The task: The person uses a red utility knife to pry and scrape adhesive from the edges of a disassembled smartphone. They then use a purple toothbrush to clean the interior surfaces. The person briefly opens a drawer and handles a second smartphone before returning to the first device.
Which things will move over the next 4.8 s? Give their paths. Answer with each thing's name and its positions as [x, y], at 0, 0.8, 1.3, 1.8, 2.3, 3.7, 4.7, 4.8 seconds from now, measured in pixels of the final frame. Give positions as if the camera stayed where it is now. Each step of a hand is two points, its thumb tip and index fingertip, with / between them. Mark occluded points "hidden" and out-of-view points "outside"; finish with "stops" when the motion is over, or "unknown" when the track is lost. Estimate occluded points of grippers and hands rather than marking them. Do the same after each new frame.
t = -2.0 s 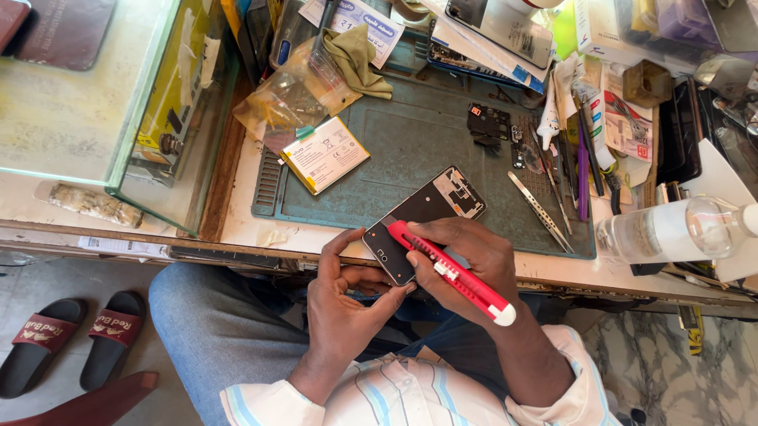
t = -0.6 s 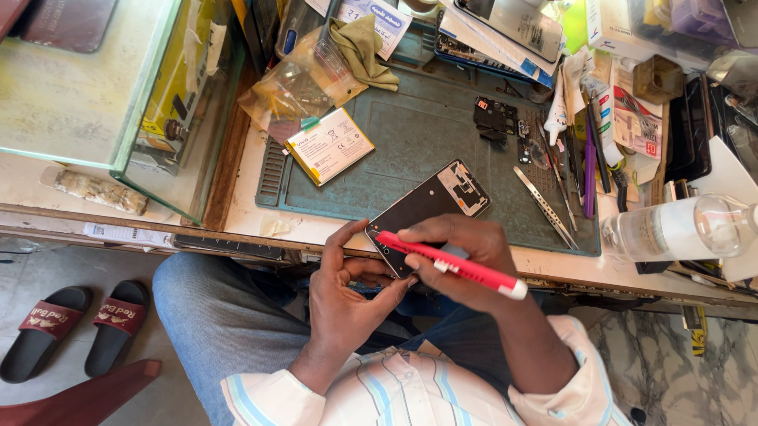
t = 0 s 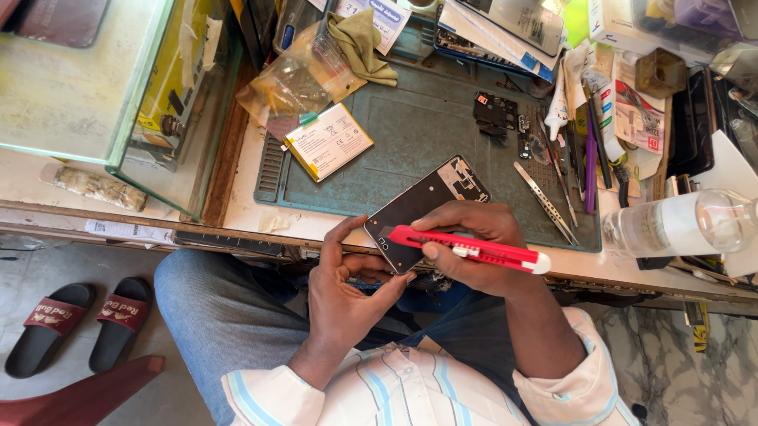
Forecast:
black disassembled smartphone: [426, 215] [432, 215] [430, 216] [430, 218] [429, 219] [460, 206] stops
red utility knife: [467, 248] [481, 259] [486, 260] [481, 235] [498, 220] [586, 240] [567, 264] [569, 264]
left hand: [404, 276]/[361, 214] [404, 274]/[362, 206] [401, 277]/[362, 209] [403, 278]/[363, 211] [405, 277]/[364, 211] [415, 261]/[401, 185] [408, 256]/[409, 175] [408, 255]/[412, 177]
right hand: [428, 250]/[423, 228] [440, 260]/[432, 243] [443, 264]/[434, 251] [445, 267]/[427, 257] [464, 251]/[445, 245] [543, 228]/[550, 204] [529, 236]/[535, 216] [531, 237]/[537, 217]

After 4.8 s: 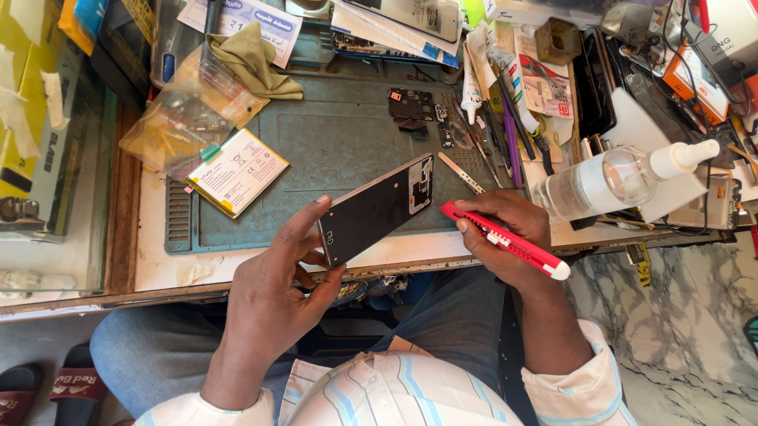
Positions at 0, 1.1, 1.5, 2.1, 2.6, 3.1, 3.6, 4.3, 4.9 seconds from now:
black disassembled smartphone: [378, 209] [381, 213] [379, 214] [378, 214] [364, 205] [356, 206] [343, 212] stops
red utility knife: [503, 239] [479, 258] [466, 279] [508, 285] [456, 198] stops
purple toothbrush: [513, 141] [513, 141] [513, 141] [513, 141] [513, 141] [508, 125] [481, 181] [441, 225] [382, 276]
left hand: [340, 273]/[318, 197] [348, 277]/[331, 209] [350, 276]/[328, 211] [347, 278]/[328, 211] [343, 272]/[305, 200] [342, 272]/[299, 204] [326, 278]/[277, 209] [326, 281]/[274, 212] [324, 282]/[277, 217]
right hand: [460, 223]/[460, 203] [441, 232]/[439, 211] [421, 252]/[416, 231] [447, 258]/[440, 258] [449, 219]/[478, 207] [503, 158]/[507, 139] [487, 198]/[496, 180] [449, 247]/[435, 206] [412, 299]/[386, 282]

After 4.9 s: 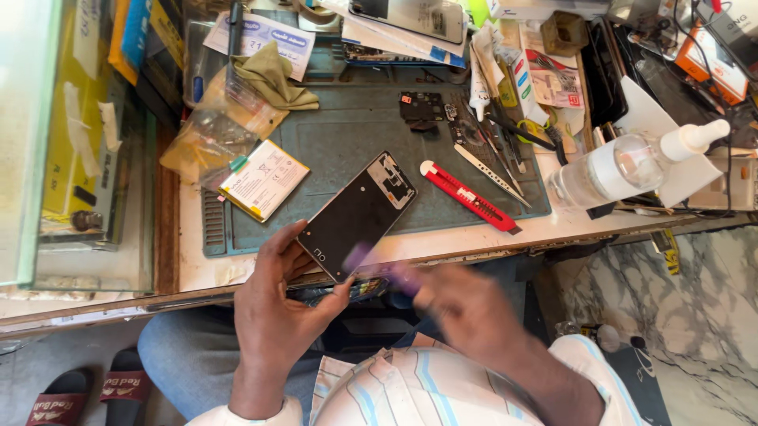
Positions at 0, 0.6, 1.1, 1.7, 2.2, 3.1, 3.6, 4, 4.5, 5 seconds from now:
purple toothbrush: [400, 276] [373, 240] [366, 282] [395, 264] [373, 262] [343, 230] [372, 215] [407, 181] [431, 181] [433, 186]
right hand: [431, 297]/[405, 281] [397, 264]/[375, 228] [396, 296]/[356, 273] [415, 272]/[381, 257] [412, 255]/[365, 258] [370, 237]/[348, 220] [397, 227]/[380, 204] [413, 197]/[401, 173] [442, 195]/[434, 174] [441, 194]/[438, 178]

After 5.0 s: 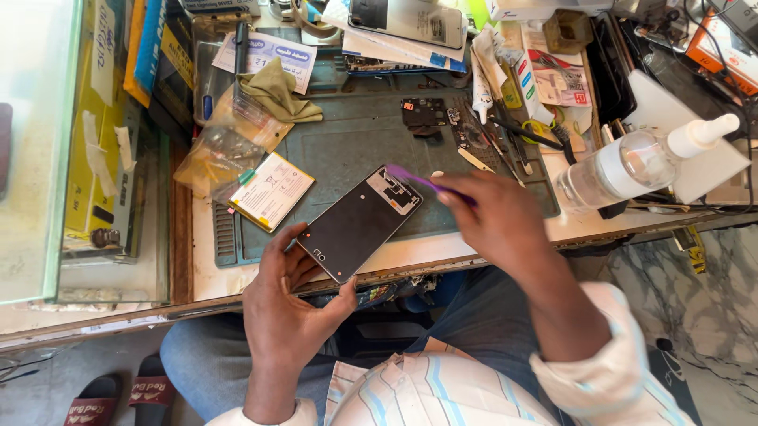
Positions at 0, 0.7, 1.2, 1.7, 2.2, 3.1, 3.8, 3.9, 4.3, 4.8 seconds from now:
black disassembled smartphone: [360, 224] [354, 219] [363, 220] [366, 220] [393, 214] [407, 216] [397, 224] stops
red utility knife: [478, 199] [478, 199] [478, 199] [478, 199] [478, 199] [478, 199] [478, 199] [478, 199] [482, 199] [530, 167]
purple toothbrush: [437, 188] [424, 182] [523, 129] [529, 96] [532, 107] stops
left hand: [350, 284]/[301, 225] [348, 275]/[296, 220] [354, 277]/[303, 220] [361, 281]/[308, 225] [416, 291]/[349, 242] [421, 327]/[403, 295] [413, 318]/[395, 279] [409, 318]/[394, 282] [390, 316]/[378, 288] [339, 295]/[320, 275]
right hand: [442, 196]/[439, 180] [429, 193]/[423, 176] [545, 164]/[542, 114] [493, 151]/[501, 111] [419, 224]/[423, 197] [408, 196]/[380, 186] [488, 198]/[475, 165] [499, 207]/[494, 174] [491, 222]/[489, 187] [556, 173]/[573, 155]

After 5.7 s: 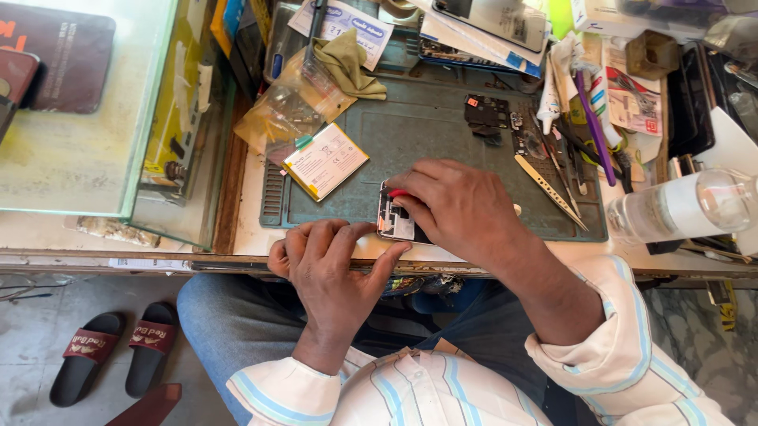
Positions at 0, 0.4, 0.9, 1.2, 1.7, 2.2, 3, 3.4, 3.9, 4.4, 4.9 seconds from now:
red utility knife: [452, 201] [451, 200] [456, 199] [502, 189] [512, 188] [490, 200] [467, 222] [467, 220] [465, 194] [466, 185] [474, 188]
right hand: [398, 202]/[396, 186] [399, 209]/[394, 191] [419, 202]/[405, 172] [493, 139]/[467, 120] [521, 158]/[502, 110] [429, 212]/[419, 192] [412, 240]/[406, 213] [412, 239]/[406, 212] [412, 209]/[404, 188] [413, 190]/[405, 170] [417, 189]/[416, 174]

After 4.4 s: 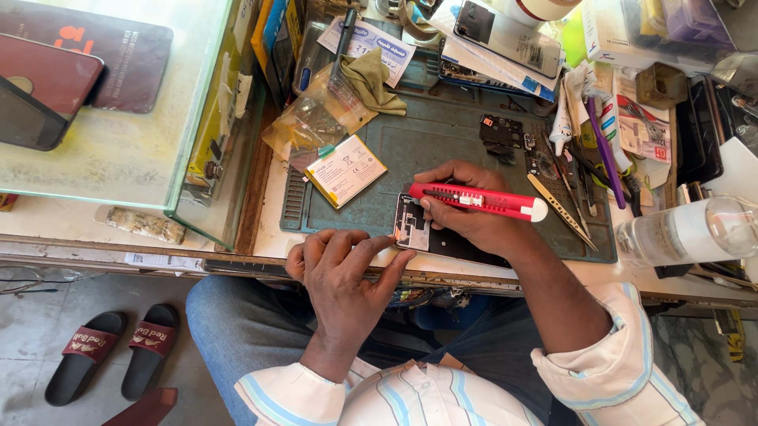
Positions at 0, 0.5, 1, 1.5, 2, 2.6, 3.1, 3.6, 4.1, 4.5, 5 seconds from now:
red utility knife: [477, 200] [484, 204] [474, 212] [471, 218] [470, 248] [479, 229] [583, 188] [543, 203] [524, 199] stops
left hand: [410, 253]/[390, 238] [410, 253]/[388, 239] [407, 253]/[386, 241] [406, 253]/[386, 240] [405, 253]/[384, 239] [406, 252]/[385, 237] [400, 249]/[394, 236] [392, 250]/[385, 247] [393, 246]/[383, 244] [443, 277]/[409, 194] [438, 265]/[401, 191]
right hand: [425, 202]/[419, 183] [429, 201]/[429, 188] [423, 212]/[421, 192] [422, 217]/[418, 196] [413, 247]/[412, 229] [433, 252]/[420, 238] [522, 174]/[509, 189] [523, 226]/[544, 199] [479, 278]/[484, 203] [474, 274]/[473, 204] [482, 253]/[502, 181]

